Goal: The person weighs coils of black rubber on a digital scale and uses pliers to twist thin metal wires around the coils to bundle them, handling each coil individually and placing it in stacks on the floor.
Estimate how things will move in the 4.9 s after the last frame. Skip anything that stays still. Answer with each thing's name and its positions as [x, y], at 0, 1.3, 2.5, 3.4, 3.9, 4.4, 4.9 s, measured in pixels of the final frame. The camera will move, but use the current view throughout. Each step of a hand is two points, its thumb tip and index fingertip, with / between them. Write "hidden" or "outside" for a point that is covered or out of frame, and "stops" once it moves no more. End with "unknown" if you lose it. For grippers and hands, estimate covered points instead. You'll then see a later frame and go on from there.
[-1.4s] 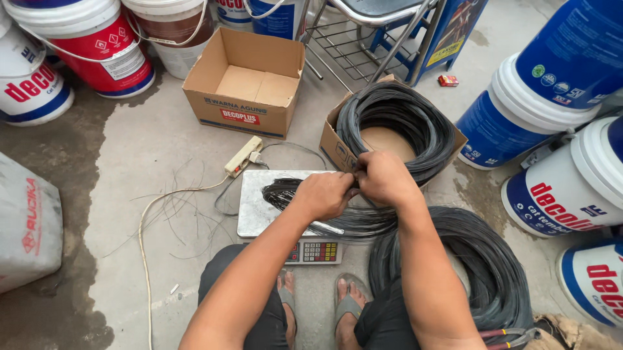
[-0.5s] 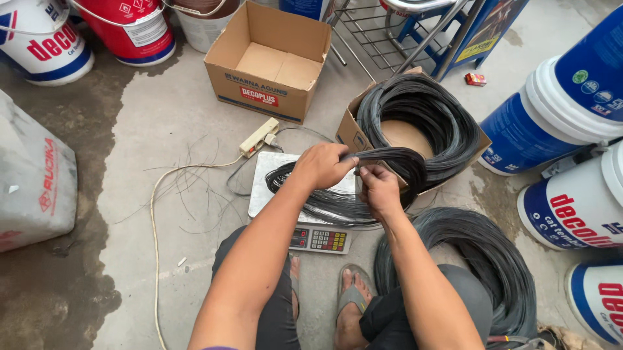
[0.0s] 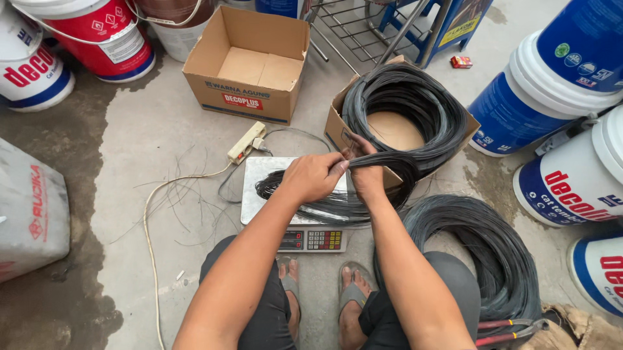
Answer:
thin metal tie wire: [349, 156] [348, 158] [349, 166] stops
left hand: [344, 163]/[343, 167] [341, 156]/[344, 153] [347, 172]/[345, 167] [354, 171]/[350, 172] [351, 169]/[353, 168] [346, 173]/[350, 172] [345, 170]/[347, 169]
right hand: [341, 148]/[349, 135] [357, 162]/[353, 163] [356, 174]/[343, 156] [348, 171]/[349, 163] [357, 174]/[358, 172] [355, 182]/[354, 178] [353, 181]/[350, 166]

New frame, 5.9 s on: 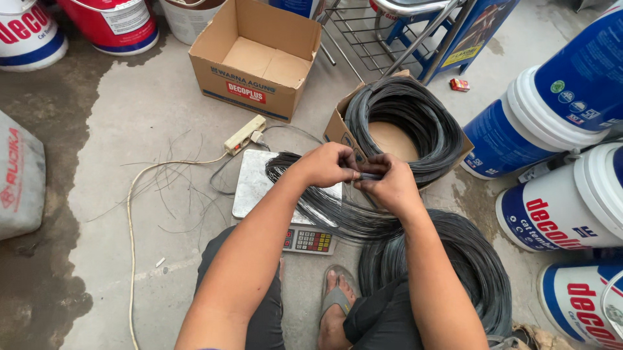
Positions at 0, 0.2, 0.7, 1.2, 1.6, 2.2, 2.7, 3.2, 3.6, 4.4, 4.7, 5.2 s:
small black wire coil: [336, 199] [336, 200] [339, 198] [336, 163] [334, 151] [338, 166] [314, 193] [246, 207] [204, 223] [120, 292] [135, 284] [131, 271]
left hand: [357, 175]/[357, 173] [358, 176]/[357, 175] [354, 173]/[354, 172] [306, 124]/[286, 110] [289, 137]/[279, 120] [316, 140]/[310, 133] [331, 168]/[317, 163] [283, 169]/[266, 175] [193, 192]/[182, 204] [106, 249]/[99, 259] [132, 228]/[129, 236] [139, 218]/[139, 223]
right hand: [356, 187]/[364, 164] [359, 188]/[365, 179] [353, 179]/[355, 168] [384, 179]/[396, 161] [393, 157]/[398, 171] [378, 161]/[386, 170] [351, 170]/[361, 173] [275, 168]/[266, 169] [231, 185]/[234, 170] [132, 247]/[127, 239] [152, 235]/[150, 224] [198, 209]/[201, 204]

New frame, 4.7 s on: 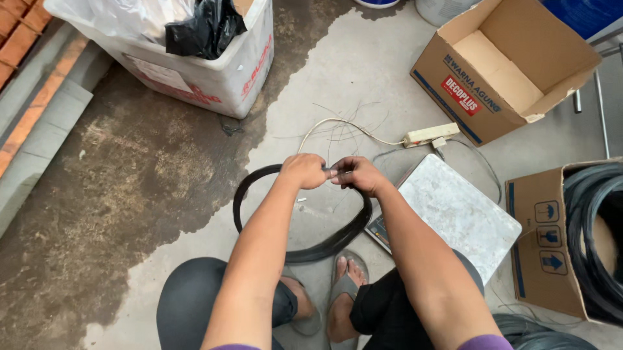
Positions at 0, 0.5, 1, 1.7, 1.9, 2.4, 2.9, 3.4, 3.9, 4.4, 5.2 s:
small black wire coil: [303, 213] [304, 200] [303, 203] [355, 213] [412, 210] [561, 291] [570, 259] [585, 262] stops
thin metal tie wire: hidden [359, 158] [356, 160] [465, 124] [523, 170] [566, 233] [540, 250] [571, 247] [576, 252] [578, 251] [573, 248]
left hand: [334, 172]/[322, 174] [334, 163]/[325, 165] [338, 171]/[329, 170] [398, 196]/[373, 193] [485, 203]/[454, 195] outside/[587, 238] outside/[589, 241] outside/[603, 252] outside/[610, 256] outside/[600, 257] outside
right hand: [332, 182]/[333, 171] [354, 174]/[357, 170] [355, 170]/[358, 163] [490, 125]/[464, 113] [544, 187]/[531, 164] [577, 246]/[573, 232] [518, 263]/[512, 254] [579, 261]/[567, 255] [583, 270]/[571, 263] [583, 260]/[569, 258] [578, 257]/[576, 251]

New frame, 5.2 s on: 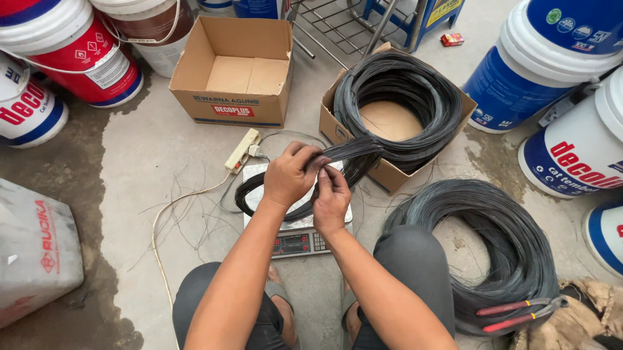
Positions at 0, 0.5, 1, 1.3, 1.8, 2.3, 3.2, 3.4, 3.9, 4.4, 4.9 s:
small black wire coil: [308, 183] [304, 185] [303, 188] [307, 191] [304, 190] [294, 190] [308, 188] [306, 189] stops
thin metal tie wire: [320, 168] [318, 169] [318, 170] [321, 166] [315, 153] [323, 152] [323, 164] [320, 164] [324, 170] [329, 164] [329, 160]
left hand: [323, 158]/[319, 152] [318, 165]/[318, 149] [314, 173]/[315, 162] [320, 175]/[320, 170] [318, 174]/[306, 149] [315, 162]/[320, 157] [320, 169]/[316, 164] [319, 168]/[317, 163] [324, 181]/[322, 170] [324, 177]/[318, 162] [324, 171]/[315, 162]
right hand: [325, 171]/[321, 169] [321, 171]/[319, 168] [312, 169]/[316, 174] [311, 152]/[313, 152] [307, 141]/[312, 136] [330, 147]/[322, 142] [324, 168]/[326, 160] [328, 172]/[317, 148] [329, 169]/[328, 166] [330, 152]/[336, 155] [331, 148]/[336, 151]

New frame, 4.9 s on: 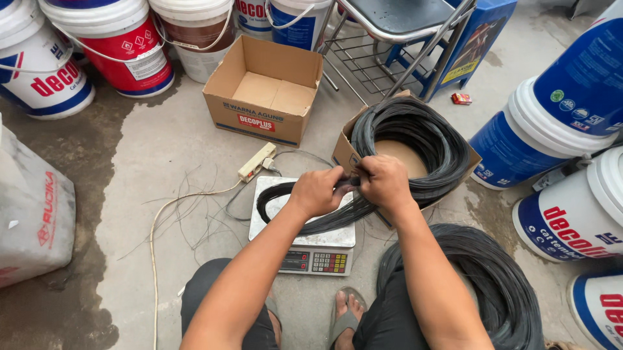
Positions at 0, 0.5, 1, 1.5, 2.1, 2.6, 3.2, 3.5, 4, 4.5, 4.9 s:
thin metal tie wire: [353, 180] [344, 179] [338, 184] [342, 183] [357, 174] [341, 187] [345, 182] [356, 189] [350, 186] [338, 184] [348, 183]
left hand: [349, 189]/[341, 179] [339, 174]/[336, 169] [341, 178]/[335, 184] [341, 185]/[337, 176] [343, 178]/[348, 173] [339, 189]/[344, 181] [344, 176]/[341, 172] [355, 196]/[357, 187] [349, 193]/[349, 182] [334, 193]/[334, 188] [348, 185]/[345, 182]
right hand: [357, 169]/[361, 173] [349, 188]/[347, 187] [330, 189]/[338, 184] [341, 164]/[339, 175] [367, 173]/[364, 160] [341, 196]/[345, 182] [346, 184]/[353, 189] [352, 189]/[359, 186] [351, 195]/[355, 183] [346, 191]/[345, 181] [346, 193]/[350, 179]

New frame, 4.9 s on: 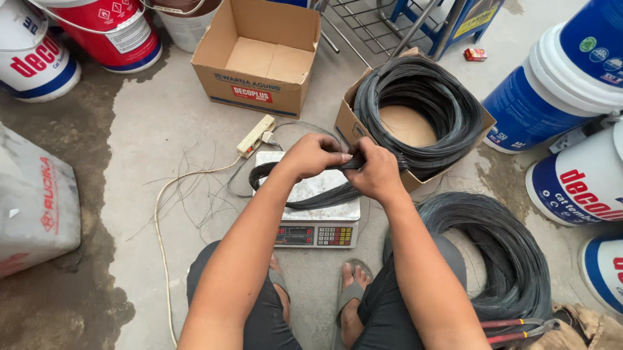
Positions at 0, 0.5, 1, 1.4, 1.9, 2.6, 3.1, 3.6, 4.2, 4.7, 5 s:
small black wire coil: [319, 183] [325, 181] [327, 180] [327, 182] [327, 178] [334, 179] [338, 179] [332, 179] [330, 179] [316, 176] [308, 181]
left hand: [350, 160]/[347, 157] [349, 167]/[354, 164] [345, 166]/[344, 150] [349, 157]/[339, 144] [354, 160]/[358, 152] [346, 161]/[347, 147] [346, 166]/[344, 141] [346, 165]/[341, 144] [343, 157]/[343, 146] [307, 169]/[305, 139] [309, 173]/[305, 144]
right hand: [349, 168]/[353, 154] [353, 165]/[360, 152] [352, 175]/[353, 154] [348, 155]/[352, 158] [356, 158]/[365, 153] [360, 169]/[359, 154] [351, 168]/[353, 150] [349, 166]/[350, 152] [348, 162]/[350, 148] [356, 157]/[372, 130] [343, 154]/[349, 150]

